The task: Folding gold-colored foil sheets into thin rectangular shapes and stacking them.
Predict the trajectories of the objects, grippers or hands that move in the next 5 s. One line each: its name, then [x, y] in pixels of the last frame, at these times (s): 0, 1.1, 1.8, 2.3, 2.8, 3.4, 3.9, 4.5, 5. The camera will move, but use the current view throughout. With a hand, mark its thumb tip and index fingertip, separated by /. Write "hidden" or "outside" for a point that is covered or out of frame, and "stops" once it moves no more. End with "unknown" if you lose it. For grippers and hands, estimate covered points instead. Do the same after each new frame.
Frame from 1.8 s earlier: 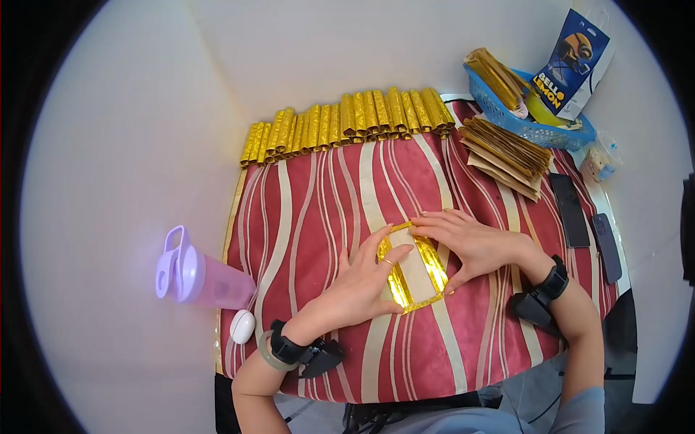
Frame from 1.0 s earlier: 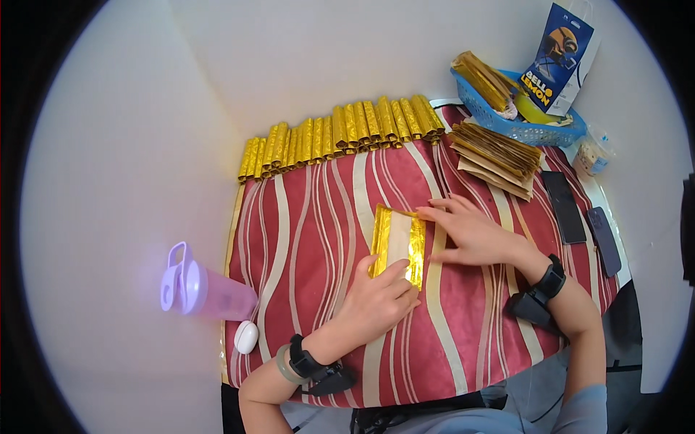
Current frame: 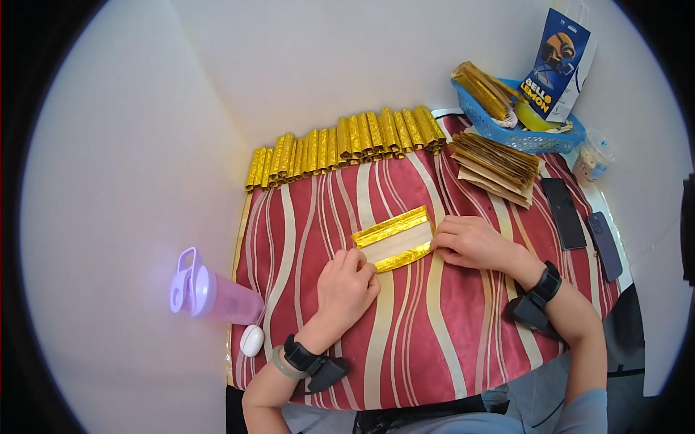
left hand: [373, 277]/[370, 272] [378, 270]/[371, 268] [372, 270]/[366, 265] [372, 273]/[389, 261] [374, 280]/[394, 264] [369, 278]/[374, 271] [369, 276]/[371, 270] [372, 278]/[372, 269] [370, 268]/[366, 262]
right hand: [442, 253]/[440, 247] [431, 252]/[439, 243] [438, 246]/[440, 237] [442, 252]/[433, 246] [449, 261]/[430, 249] [447, 256]/[449, 252] [441, 249]/[435, 238] [439, 237]/[430, 228] [438, 250]/[441, 239]

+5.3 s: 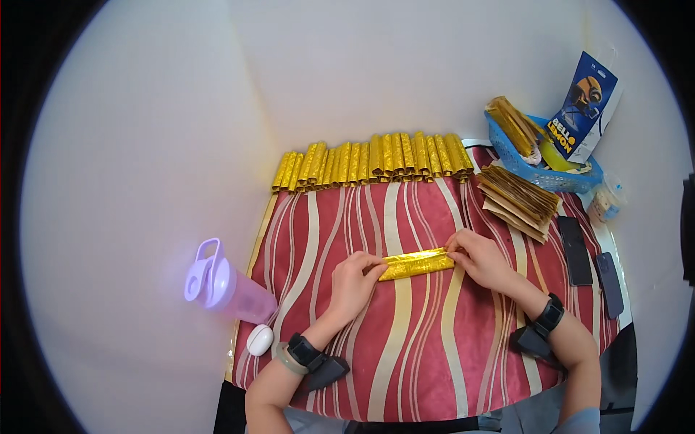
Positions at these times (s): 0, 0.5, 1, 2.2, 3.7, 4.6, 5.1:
gold foil paper sheet: [417, 265] [415, 263] [415, 269] [421, 272] [420, 272] [408, 279] [410, 278]
left hand: [382, 267]/[380, 263] [384, 262]/[381, 257] [379, 267]/[377, 263] [397, 297]/[412, 283] [391, 295]/[417, 287] [373, 312]/[394, 298] [375, 311]/[397, 297]
right hand: [451, 257]/[452, 250] [448, 252]/[448, 246] [450, 257]/[449, 251] [460, 274]/[452, 265] [430, 306]/[426, 269] [422, 321]/[420, 266] [438, 312]/[434, 256]

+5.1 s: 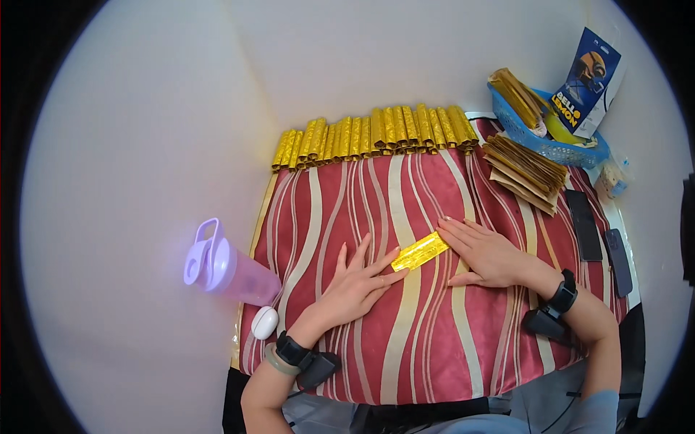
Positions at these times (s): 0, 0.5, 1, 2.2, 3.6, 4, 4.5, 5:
right hand: [448, 287]/[442, 229] [450, 290]/[442, 233] [456, 297]/[450, 239] [468, 260]/[456, 248] [460, 253]/[468, 243] [458, 251]/[467, 242] [466, 267]/[447, 248] [469, 264]/[455, 246]

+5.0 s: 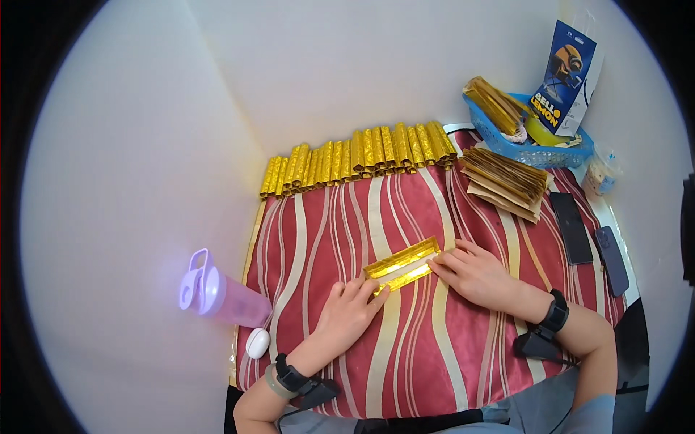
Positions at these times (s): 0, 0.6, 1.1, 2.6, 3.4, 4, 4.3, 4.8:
gold foil paper sheet: [405, 267] [399, 277] stops
left hand: [371, 308]/[386, 286] [392, 284]/[381, 261] [391, 281]/[413, 270] [374, 300]/[368, 300] [372, 300]/[392, 287] [375, 302]/[382, 294] [380, 305]/[385, 293] [383, 311]/[391, 294]
right hand: [451, 279]/[436, 262] [429, 345]/[406, 327] [454, 267]/[434, 247] [436, 265]/[436, 261] [418, 310]/[402, 279] [440, 296]/[424, 265] [435, 302]/[422, 264] [436, 311]/[420, 262]

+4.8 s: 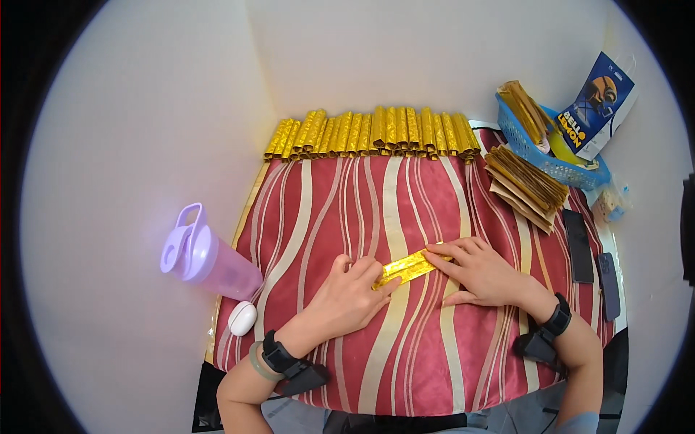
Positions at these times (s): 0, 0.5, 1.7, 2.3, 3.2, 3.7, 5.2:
left hand: [385, 299]/[397, 282] [383, 290]/[384, 281] [374, 274]/[370, 268] [388, 286]/[406, 264] [385, 288]/[408, 272] [357, 302]/[384, 286] [381, 288]/[381, 278]
right hand: [441, 306]/[431, 252] [446, 293]/[432, 253] [443, 251]/[441, 244] [445, 255]/[432, 245] [437, 276]/[421, 247] [434, 274]/[420, 241] [430, 284]/[421, 238]

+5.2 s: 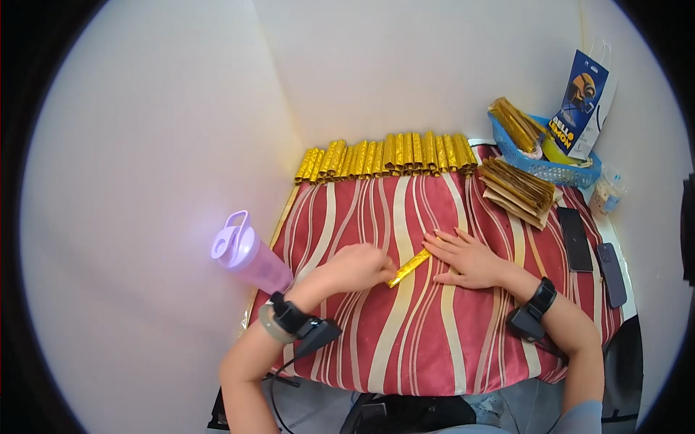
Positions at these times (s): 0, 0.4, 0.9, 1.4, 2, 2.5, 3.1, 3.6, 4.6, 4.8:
gold foil paper sheet: [409, 267] [419, 261] [426, 277] [428, 297] [433, 301] [430, 305] [426, 305] [433, 222] [426, 221] [425, 221]
left hand: [391, 284]/[392, 277] [419, 266]/[415, 255] [420, 269]/[422, 235] [425, 271]/[426, 256] [421, 262]/[425, 266] [424, 265]/[425, 268] [429, 264]/[428, 264] [395, 235]/[394, 237] [387, 230]/[384, 224] [385, 230]/[381, 223]
right hand: [435, 281]/[426, 243] [440, 245]/[437, 220] [438, 251]/[436, 237] [437, 271]/[437, 257] [437, 268]/[433, 261] [437, 269]/[432, 263] [436, 270]/[433, 265] [468, 215]/[467, 216] [465, 219]/[463, 224] [464, 221]/[463, 226]

